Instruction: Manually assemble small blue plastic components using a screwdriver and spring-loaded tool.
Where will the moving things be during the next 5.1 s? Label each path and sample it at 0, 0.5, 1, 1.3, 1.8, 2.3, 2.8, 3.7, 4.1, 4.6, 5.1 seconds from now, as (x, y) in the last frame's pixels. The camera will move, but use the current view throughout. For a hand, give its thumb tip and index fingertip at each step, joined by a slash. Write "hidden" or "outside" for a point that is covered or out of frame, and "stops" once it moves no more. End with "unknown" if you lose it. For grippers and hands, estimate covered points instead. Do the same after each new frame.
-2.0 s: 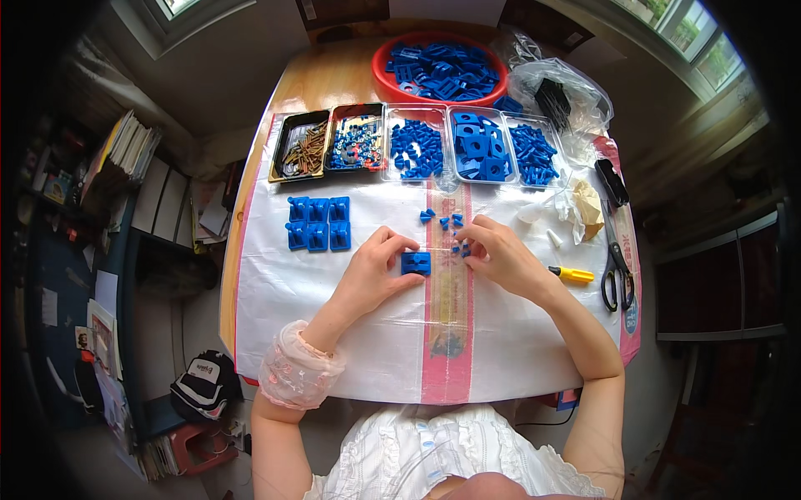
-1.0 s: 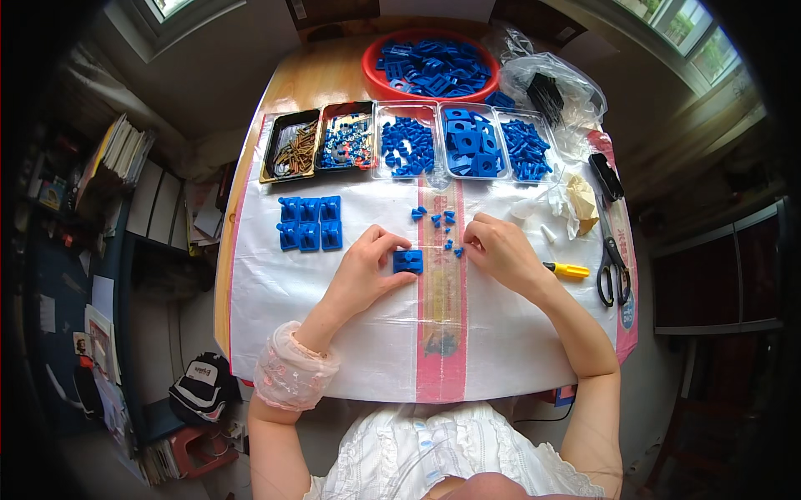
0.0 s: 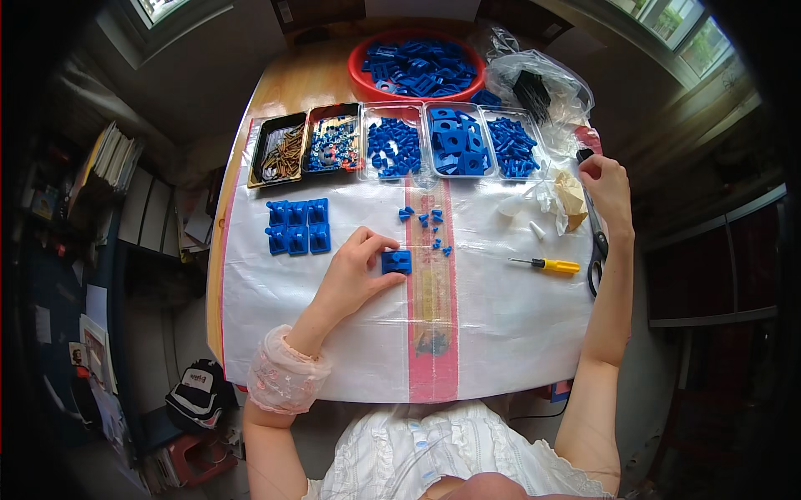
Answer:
right hand: (584, 173)/(584, 167) (572, 181)/(574, 181) (586, 152)/(584, 140) (528, 203)/(524, 191) (451, 253)/(452, 239) (445, 247)/(444, 232) (455, 231)/(452, 221) (464, 220)/(457, 199) (462, 229)/(458, 215) (453, 252)/(450, 243) (408, 273)/(408, 255)

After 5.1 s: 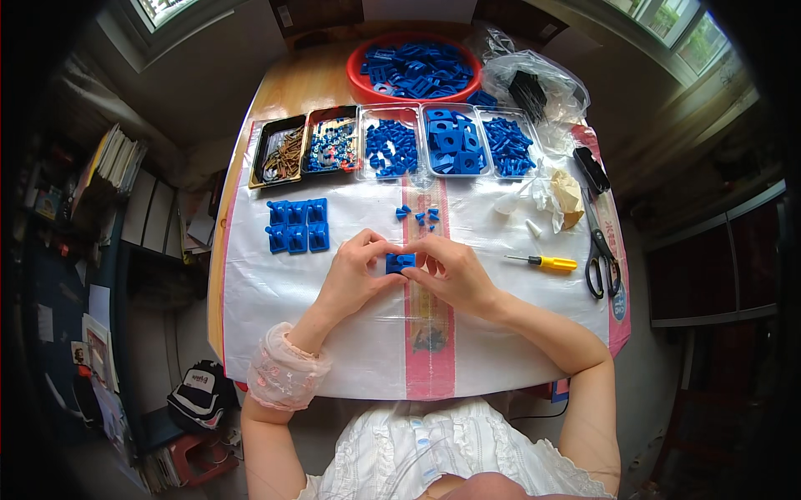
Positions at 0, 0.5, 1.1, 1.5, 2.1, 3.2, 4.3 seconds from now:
left hand: (403, 280)/(401, 253) (400, 278)/(399, 255) (399, 266)/(396, 242) (403, 270)/(394, 231) stops
right hand: (407, 272)/(407, 254) (404, 267)/(401, 254) (452, 247)/(452, 222) (597, 117)/(595, 117) (531, 92)/(534, 88) (545, 89)/(556, 92) (540, 98)/(541, 90)

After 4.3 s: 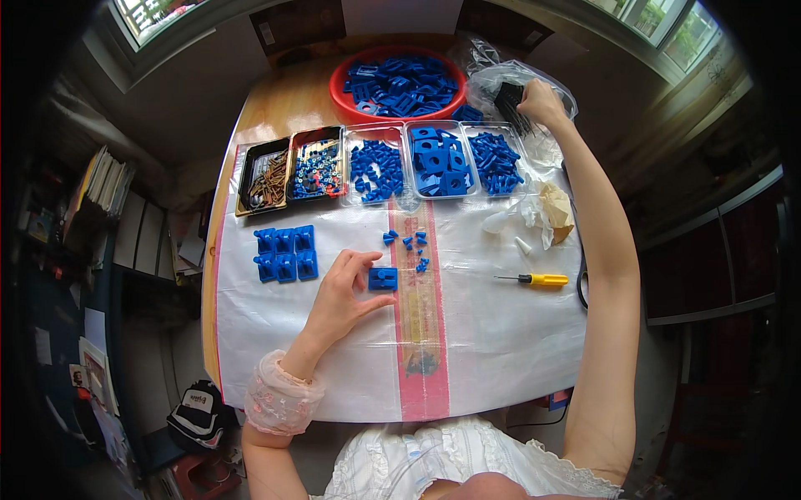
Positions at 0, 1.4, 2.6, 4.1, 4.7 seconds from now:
yellow-handled screwdriver: (541, 280) (541, 280) (550, 259) hidden hidden
black coiled wire antenna: hidden (413, 280) (389, 278) (362, 265) (350, 265)
small white glue bottle: (494, 224) (494, 224) (494, 224) (494, 224) (516, 234)
left hand: (393, 302)/(383, 256) (430, 292)/(428, 277) (403, 286)/(398, 271) (381, 271)/(377, 262) (374, 265)/(366, 259)
right hand: (526, 108)/(526, 100) (445, 297)/(455, 294) (553, 267)/(557, 261) (502, 233)/(509, 207) (505, 239)/(507, 231)

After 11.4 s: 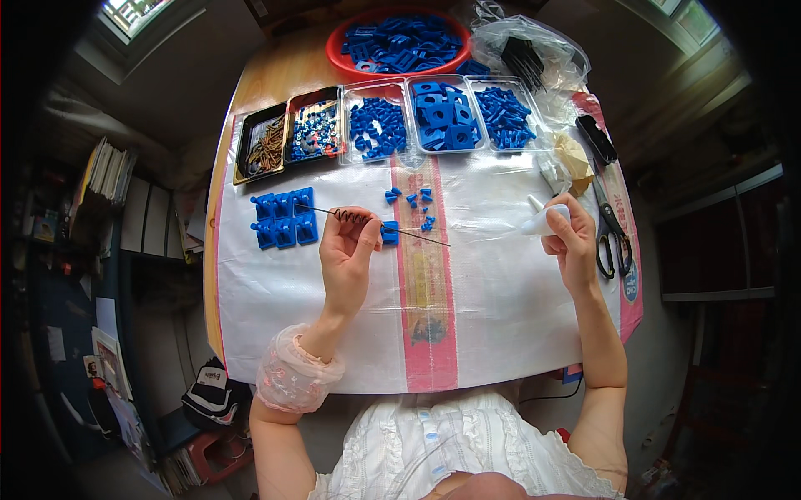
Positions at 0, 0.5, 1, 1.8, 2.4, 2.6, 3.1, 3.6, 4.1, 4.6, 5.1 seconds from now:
black coiled wire antenna: hidden hidden (353, 216) (353, 217) (364, 224) (381, 238) (421, 228) (433, 209) (431, 200) (436, 198) (445, 195)
small white glue bottle: (547, 221) (547, 221) (547, 221) (545, 222) (559, 199) (557, 197) (566, 187) (530, 171) (503, 182) hidden hidden
right hand: (550, 210)/(548, 219) (549, 210)/(547, 218) (549, 209)/(547, 218) (548, 210)/(547, 218) (573, 195)/(566, 197) (561, 201)/(561, 193) (556, 194)/(561, 182) (517, 180)/(531, 174) (500, 192)/(513, 178) (490, 223)/(491, 214) (449, 232)/(448, 222)

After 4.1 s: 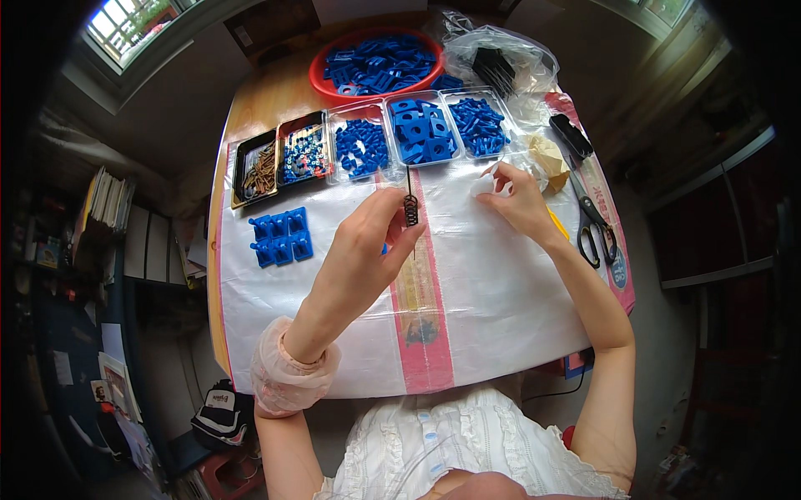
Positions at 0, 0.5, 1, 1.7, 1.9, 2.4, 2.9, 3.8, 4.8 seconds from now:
black coiled wire antenna: (411, 209) (414, 207) (422, 204) (451, 194) (455, 193) (461, 186) (470, 180) (511, 168) (473, 192)
tiny blue plastic cap: (409, 220) (409, 220) (409, 220) (409, 220) (409, 220) hidden hidden (435, 254) (429, 249)
left hand: (421, 231)/(409, 206) (426, 230)/(415, 207) (432, 228)/(422, 202) (402, 237)/(399, 232) (404, 239)/(399, 233) (399, 245)/(403, 238) (422, 269)/(421, 261) (427, 251)/(435, 248) (425, 243)/(433, 255)
right hand: (481, 197)/(493, 183) (466, 225)/(467, 217) (429, 237)/(428, 228) (444, 225)/(449, 221) (449, 225)/(454, 221) (453, 217)/(459, 215) (462, 213)/(465, 211) (478, 203)/(480, 199) (449, 225)/(451, 221)

